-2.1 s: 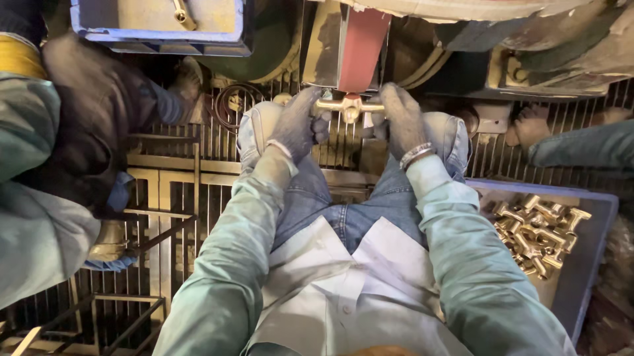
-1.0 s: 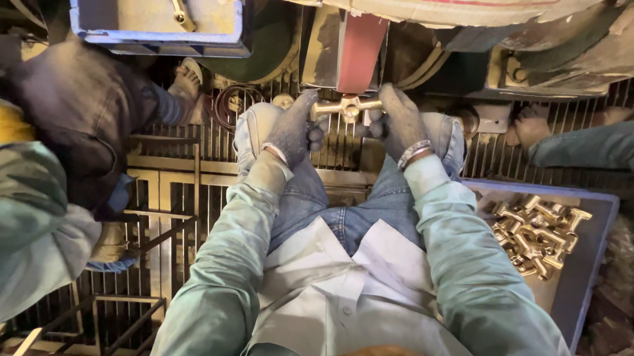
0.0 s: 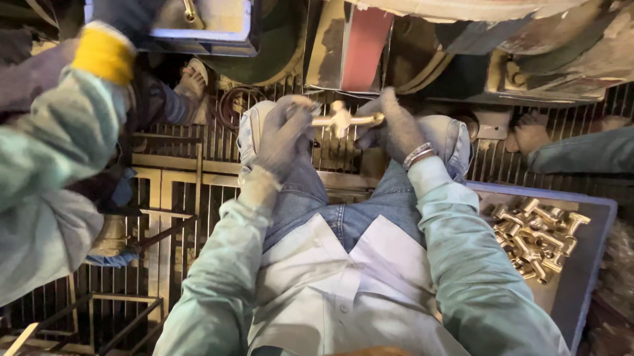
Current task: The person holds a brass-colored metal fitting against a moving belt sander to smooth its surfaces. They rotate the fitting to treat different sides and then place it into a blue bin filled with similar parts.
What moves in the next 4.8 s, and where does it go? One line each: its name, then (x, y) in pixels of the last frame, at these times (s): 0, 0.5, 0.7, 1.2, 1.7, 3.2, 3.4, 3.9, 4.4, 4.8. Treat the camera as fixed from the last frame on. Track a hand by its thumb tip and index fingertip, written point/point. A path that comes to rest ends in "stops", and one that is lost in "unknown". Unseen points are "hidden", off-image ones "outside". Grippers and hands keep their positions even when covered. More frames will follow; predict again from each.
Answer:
brass faucet fitting: (342, 120) (212, 33) (198, 13) (225, 6) stops
brass faucet fitting: hidden hidden hidden hidden hidden (557, 248) (511, 169) (378, 133) (369, 115) (366, 98)
small grey cloth pad: (311, 107) (310, 101) (310, 99) (309, 94) (341, 138) (349, 135) (358, 142) (333, 134) (334, 102) hidden
left hand: (307, 111)/(310, 106) (181, 42)/(192, 41) outside/(173, 1) (299, 93)/(314, 105) (336, 133)/(344, 135) (339, 129)/(348, 133) (367, 161)/(366, 139) (342, 168)/(329, 132) (331, 101)/(336, 113) (320, 76)/(333, 98)
right hand: (388, 86)/(360, 111) (368, 91)/(359, 105) (368, 87)/(359, 101) (361, 93)/(355, 104) (556, 174)/(564, 167) (580, 240)/(564, 234) (526, 179)/(505, 170) (372, 153)/(376, 129) (411, 118)/(399, 110) (405, 95)/(391, 96)

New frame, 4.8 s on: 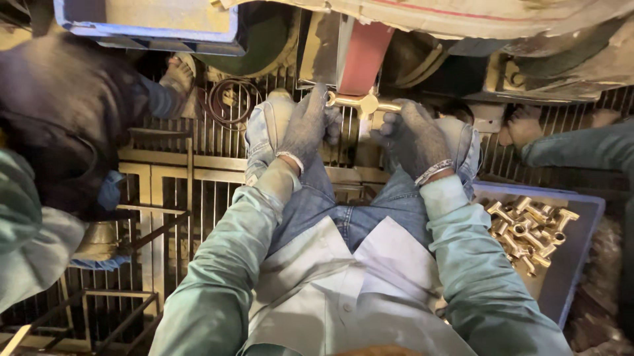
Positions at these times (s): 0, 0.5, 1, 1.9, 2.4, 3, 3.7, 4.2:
brass faucet fitting: (368, 104) (362, 105) (358, 104) (369, 113) (327, 112) (325, 98) (328, 100) (355, 127)
small grey cloth pad: hidden hidden hidden hidden (290, 103) (290, 96) (303, 96) (317, 112)
left hand: (321, 82)/(334, 103) (323, 83)/(342, 96) (331, 82)/(350, 92) (340, 88)/(353, 99) (287, 103)/(298, 104) (302, 104)/(297, 93) (330, 102)/(313, 91) (310, 117)/(318, 111)
right hand: (408, 102)/(393, 102) (401, 110)/(398, 101) (378, 105)/(386, 101) (403, 110)/(402, 111) (374, 103)/(364, 103) (328, 101)/(323, 89) (318, 114)/(335, 113) (397, 118)/(380, 116)

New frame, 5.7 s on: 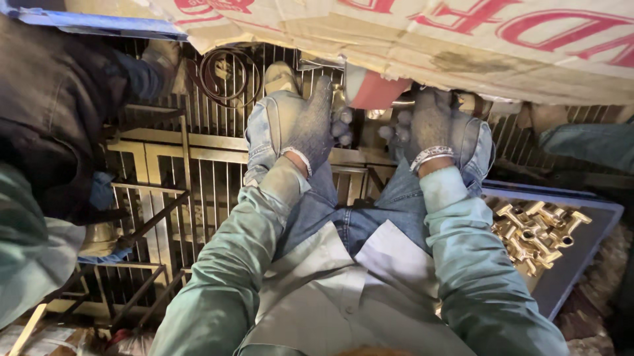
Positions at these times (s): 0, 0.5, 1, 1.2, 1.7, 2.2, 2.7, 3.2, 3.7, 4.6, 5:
brass faucet fitting: (376, 111) (379, 117) (379, 151) (363, 148) (338, 121) (335, 109) (330, 101) (332, 104) (333, 115) (371, 178) (369, 158)
small grey cloth pad: hidden hidden (334, 138) (316, 135) (293, 120) (287, 102) hidden hidden hidden hidden hidden
left hand: (325, 73)/(346, 92) (336, 95)/(340, 92) (349, 167)/(336, 124) (334, 163)/(314, 120) (303, 122)/(298, 105) (301, 108)/(293, 90) (294, 88)/(298, 89) (292, 76)/(304, 105) (294, 94)/(300, 90) (336, 140)/(353, 144) (325, 135)/(333, 124)
right hand: (417, 82)/(413, 73) (426, 92)/(408, 94) (432, 141)/(412, 130) (408, 135)/(394, 129) (386, 92)/(358, 107) (375, 81)/(352, 89) (358, 106)/(352, 100) (373, 94)/(360, 93) (385, 96)/(361, 106) (343, 197)/(362, 151) (357, 188)/(371, 146)

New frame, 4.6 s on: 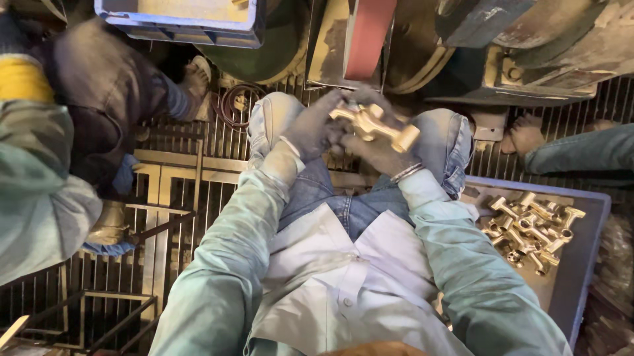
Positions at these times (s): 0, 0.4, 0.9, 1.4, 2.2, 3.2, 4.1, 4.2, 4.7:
brass faucet fitting: (368, 122) (366, 115) (367, 104) (368, 87) (370, 89) (368, 95) (335, 79) stops
small grey cloth pad: hidden hidden hidden hidden hidden (325, 85) (299, 70) stops
left hand: (337, 87)/(352, 96) (328, 85)/(335, 87) (332, 77)/(338, 92) (333, 55)/(350, 63) (329, 66)/(340, 76) (337, 108)/(327, 73) (311, 72)/(304, 62) (308, 69)/(304, 61) (302, 56)/(307, 71)
right hand: (344, 138)/(359, 94) (357, 141)/(367, 107) (410, 89)/(388, 99) (403, 81)/(394, 82) (403, 62)/(393, 67) (411, 93)/(390, 85) (364, 54)/(347, 63) (364, 54)/(347, 64) (367, 59)/(357, 69)

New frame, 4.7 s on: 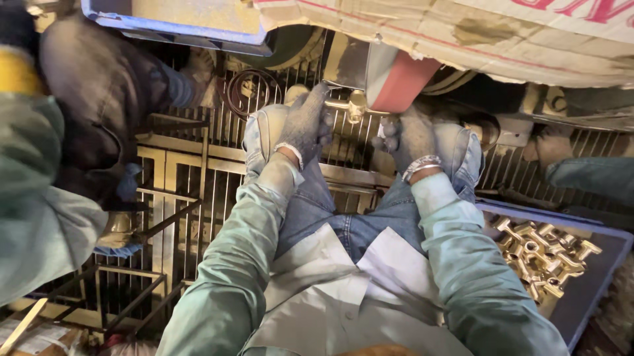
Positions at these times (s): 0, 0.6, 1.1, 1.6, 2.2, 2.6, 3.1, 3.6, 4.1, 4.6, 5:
brass faucet fitting: (357, 106) (357, 120) (387, 154) (402, 149) (391, 126) (393, 128) (401, 126) (400, 176) (382, 141) (381, 124) (378, 122)
small grey cloth pad: (320, 102) (321, 104) (354, 130) (368, 127) (366, 119) (367, 119) (368, 122) (352, 126) (353, 116) (354, 107) (352, 103)
left hand: (323, 84)/(328, 96) (313, 89)/(327, 98) (352, 133)/(363, 121) (382, 137)/(374, 125) (383, 128)/(381, 130) (386, 128)/(384, 130) (394, 127)/(386, 131) (370, 128)/(366, 132) (349, 114)/(356, 127) (344, 89)/(352, 108) (343, 85)/(351, 104)
right hand: (398, 93)/(385, 102) (402, 117)/(390, 117) (381, 173)/(398, 128) (387, 163)/(412, 124) (389, 132)/(395, 109) (404, 113)/(396, 125) (404, 121)/(397, 123) (407, 165)/(391, 169) (417, 137)/(406, 138) (409, 114)/(403, 116) (403, 110)/(401, 113)

